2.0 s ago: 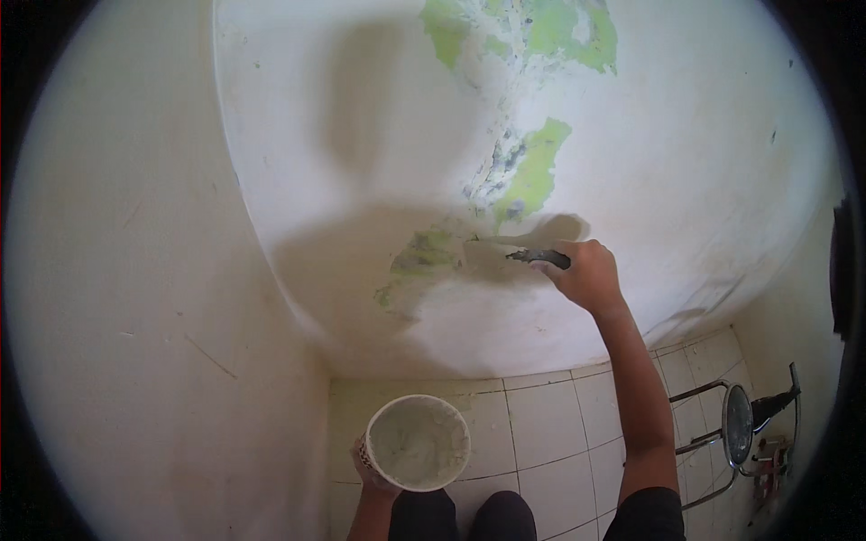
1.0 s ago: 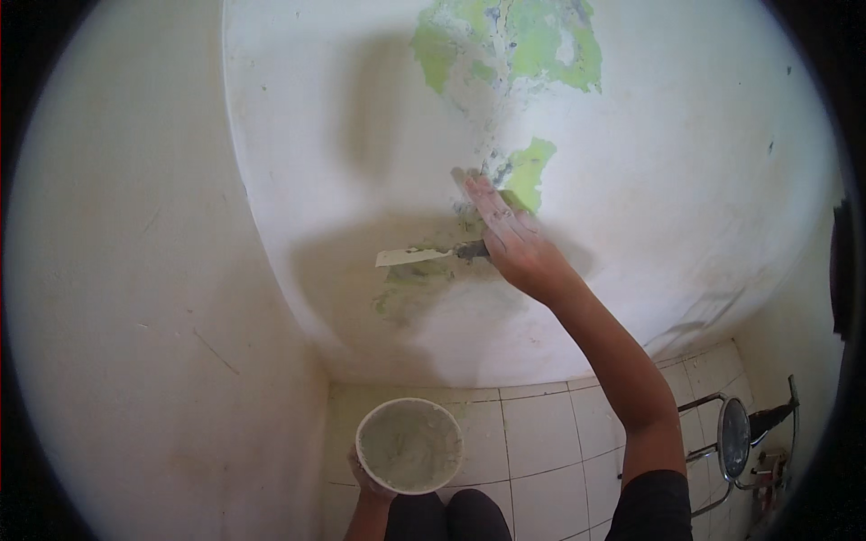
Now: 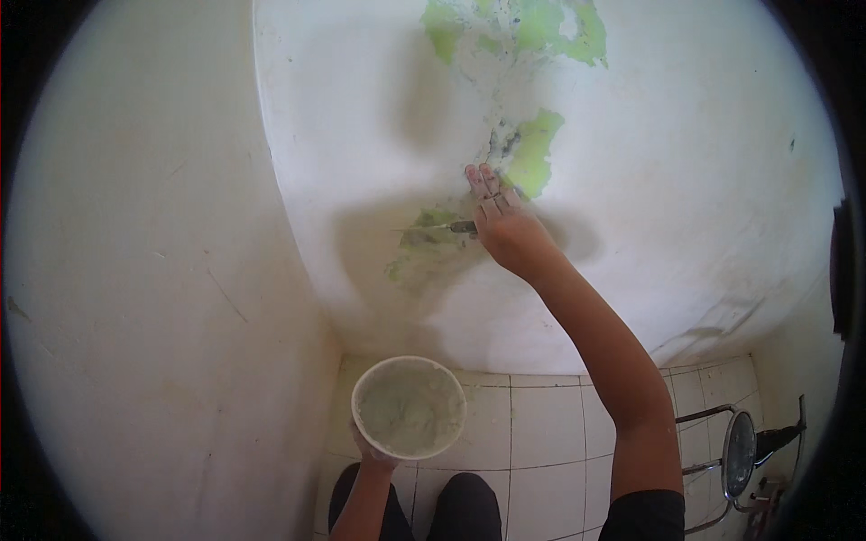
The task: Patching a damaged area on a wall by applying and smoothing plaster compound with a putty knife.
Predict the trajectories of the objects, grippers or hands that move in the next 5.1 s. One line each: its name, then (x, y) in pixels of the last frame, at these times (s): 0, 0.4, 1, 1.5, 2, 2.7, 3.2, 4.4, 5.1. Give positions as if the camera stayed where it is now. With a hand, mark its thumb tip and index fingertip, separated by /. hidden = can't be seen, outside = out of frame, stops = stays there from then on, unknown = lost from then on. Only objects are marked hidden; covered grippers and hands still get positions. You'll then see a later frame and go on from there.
white printed plaster tub: (409, 407) (402, 374) (423, 383) (424, 375) (419, 343) (438, 325) (436, 324) (436, 381) (431, 371)
black-handled putty knife: (444, 227) (448, 334) (435, 363) (445, 365) (481, 326) (529, 196) (524, 195) (462, 375) (486, 360)
left hand: (357, 414)/(386, 389) (343, 380)/(366, 355) (355, 365)/(387, 347) (354, 372)/(386, 351) (353, 353)/(386, 331) (371, 335)/(405, 314) (371, 332)/(406, 311) (362, 351)/(399, 335) (356, 354)/(388, 335)
right hand: (478, 222)/(483, 200) (477, 348)/(507, 344) (449, 370)/(476, 370) (463, 370)/(496, 381) (514, 347)/(501, 347) (567, 222)/(545, 190) (564, 227)/(533, 196) (479, 374)/(483, 368) (504, 369)/(510, 369)

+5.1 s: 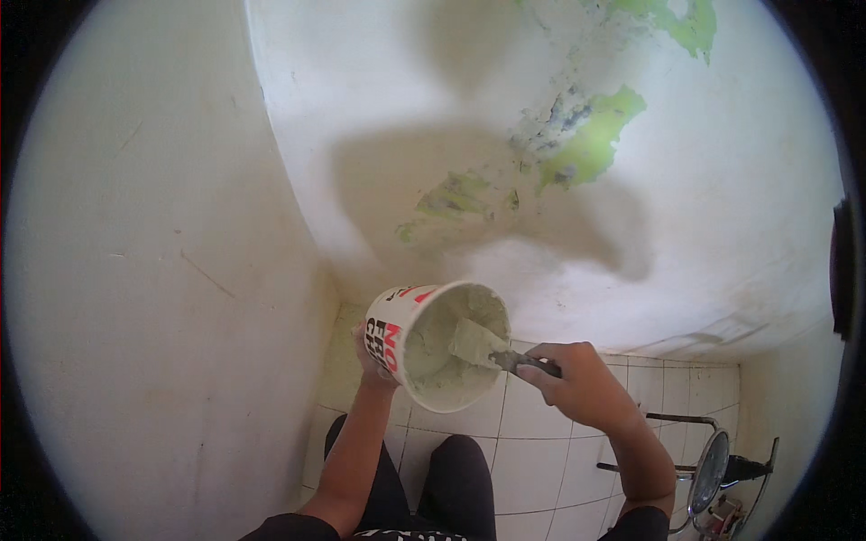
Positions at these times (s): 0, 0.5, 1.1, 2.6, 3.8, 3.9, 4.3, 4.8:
white printed plaster tub: (436, 345) (437, 359) (445, 280) (455, 275) (468, 311) (465, 312) (464, 264) (461, 266)
black-handled putty knife: (501, 356) (494, 373) (555, 277) (573, 168) (502, 334) (518, 340) (579, 172) (595, 174)
left hand: (357, 320)/(394, 300) (350, 329)/(388, 308) (367, 293)/(406, 268) (377, 282)/(420, 260) (393, 288)/(431, 269) (383, 288)/(427, 265) (384, 274)/(423, 248) (386, 275)/(425, 252)
right hand: (519, 371)/(524, 367) (511, 381)/(520, 381) (565, 313)/(563, 294) (602, 218)/(580, 185) (521, 358)/(506, 339) (541, 351)/(526, 334) (607, 226)/(596, 203) (623, 216)/(606, 188)

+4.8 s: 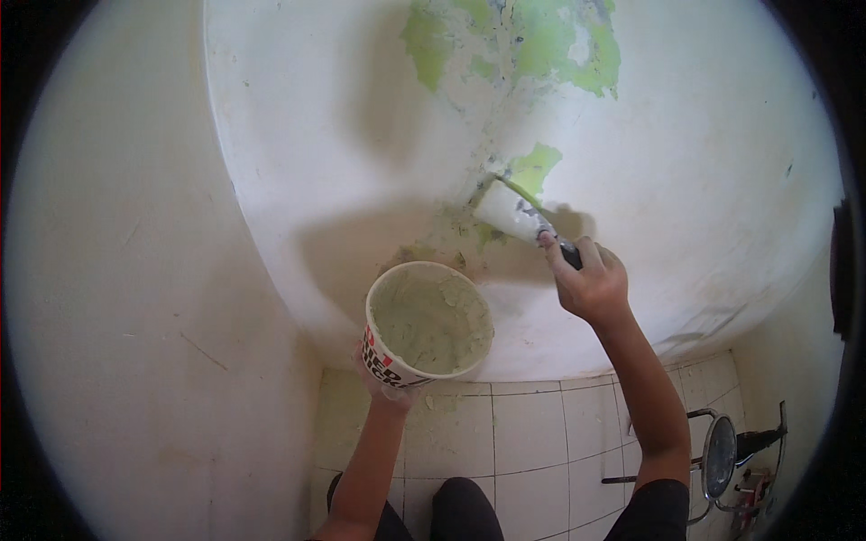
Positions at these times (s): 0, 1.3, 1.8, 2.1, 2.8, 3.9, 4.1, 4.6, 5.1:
white printed plaster tub: (426, 323) (432, 321) (420, 324) (407, 331) (411, 334) (402, 338) (415, 346) (439, 397) (435, 347)
black-handled putty knife: (530, 225) (525, 173) (491, 198) (556, 227) (541, 238) (523, 264) (524, 331) (477, 398) (498, 308)
left hand: (359, 340)/(393, 315) (358, 338)/(393, 312) (349, 342)/(385, 315) (339, 348)/(370, 322) (344, 354)/(377, 326) (343, 355)/(375, 332) (349, 357)/(380, 337) (376, 387)/(407, 368) (370, 360)/(400, 339)
right hand: (563, 256)/(542, 235) (567, 214)/(543, 189) (547, 237)/(518, 214) (588, 261)/(569, 241) (572, 272)/(550, 251) (551, 290)/(529, 271) (543, 351)/(534, 334) (484, 406)/(473, 392) (533, 338)/(508, 317)

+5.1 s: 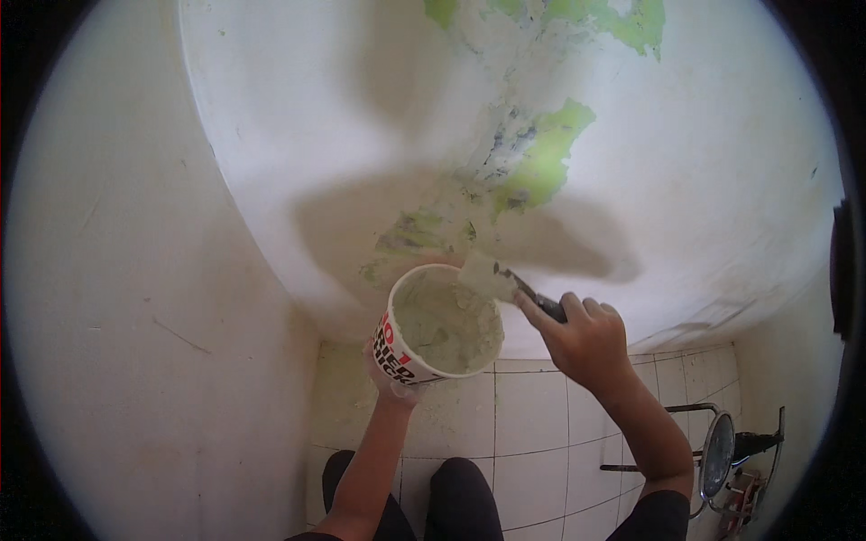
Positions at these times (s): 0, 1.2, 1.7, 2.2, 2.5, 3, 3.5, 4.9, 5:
white printed plaster tub: (438, 325) (435, 325) (452, 321) (452, 320) (451, 322) (434, 333) (400, 372) (390, 367) (384, 368)
black-handled putty knife: (511, 287) (520, 290) (516, 259) (548, 252) (494, 257) (534, 266) (546, 264) (506, 288) (489, 274)
left hand: (368, 338)/(402, 314) (371, 338)/(404, 317) (385, 332)/(420, 310) (381, 331)/(416, 309) (385, 333)/(419, 312) (369, 345)/(403, 321) (352, 390)/(377, 356) (346, 388)/(362, 358) (347, 397)/(355, 363)
right hand: (548, 323)/(522, 298) (540, 305)/(552, 281) (543, 266)/(551, 273) (568, 266)/(575, 260) (516, 276)/(531, 276) (557, 278)/(573, 284) (559, 280)/(576, 286) (519, 303)/(530, 311) (498, 298)/(504, 305)

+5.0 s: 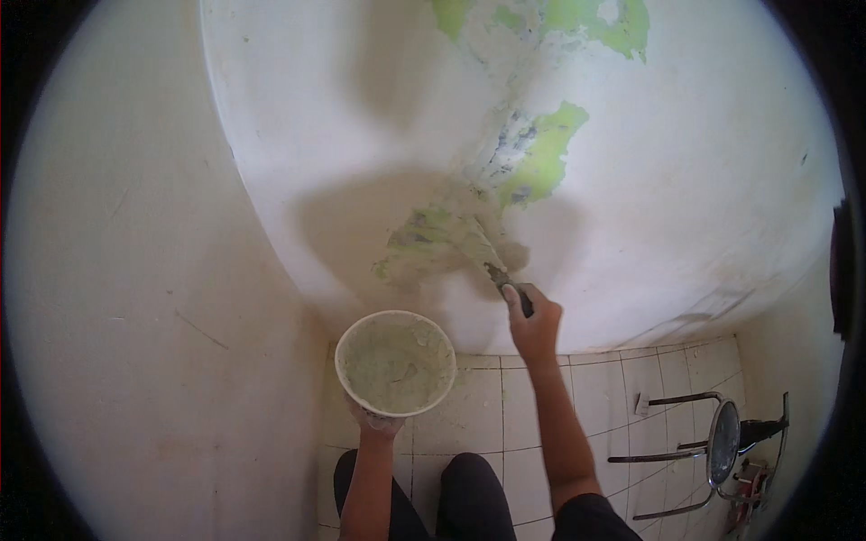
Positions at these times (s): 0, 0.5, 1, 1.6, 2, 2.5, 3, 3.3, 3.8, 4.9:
white printed plaster tub: (395, 364) (366, 375) (373, 374) (382, 372) (388, 371) (384, 375) (383, 377) (372, 377) (369, 377) (410, 346)
black-handled putty knife: (494, 269) (472, 301) (463, 325) (575, 246) (529, 201) (533, 237) (495, 240) (504, 201) (487, 258) (487, 373)
left hand: (360, 392)/(366, 360) (327, 404)/(342, 368) unknown
right hand: (503, 291)/(510, 298) (476, 319)/(467, 334) (471, 336)/(463, 351) (559, 279)/(582, 247) (540, 242)/(538, 223) (544, 272)/(535, 249) (499, 285)/(494, 253) (500, 258)/(501, 223) (483, 298)/(487, 275) (516, 383)/(501, 386)

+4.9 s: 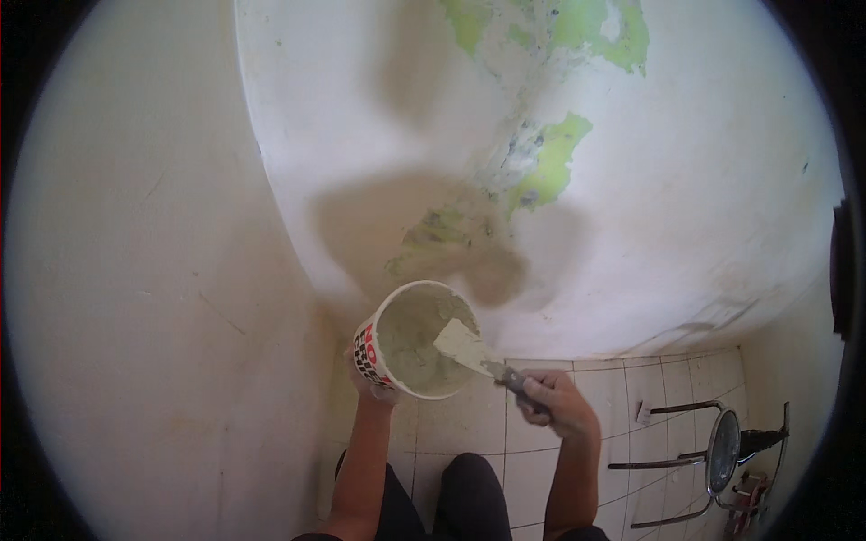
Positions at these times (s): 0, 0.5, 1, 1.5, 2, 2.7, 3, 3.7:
white printed plaster tub: (418, 341) (422, 331) (402, 344) (388, 355) (389, 358) (383, 360) (377, 365) (375, 363)
black-handled putty knife: (492, 367) (545, 256) (510, 188) (516, 232) (496, 232) (497, 220) (486, 257) (500, 235)
left hand: (343, 349)/(378, 324) (357, 341)/(384, 318) (339, 354)/(370, 330) (326, 367)/(356, 343) (325, 370)/(357, 345) (323, 383)/(347, 347) (319, 383)/(338, 350) (323, 396)/(333, 348)
right hand: (520, 377)/(506, 381) (528, 299)/(557, 270) (491, 224)/(502, 200) (495, 271)/(512, 244) (475, 282)/(490, 246) (472, 262)/(489, 234) (469, 289)/(487, 263) (477, 279)/(497, 248)

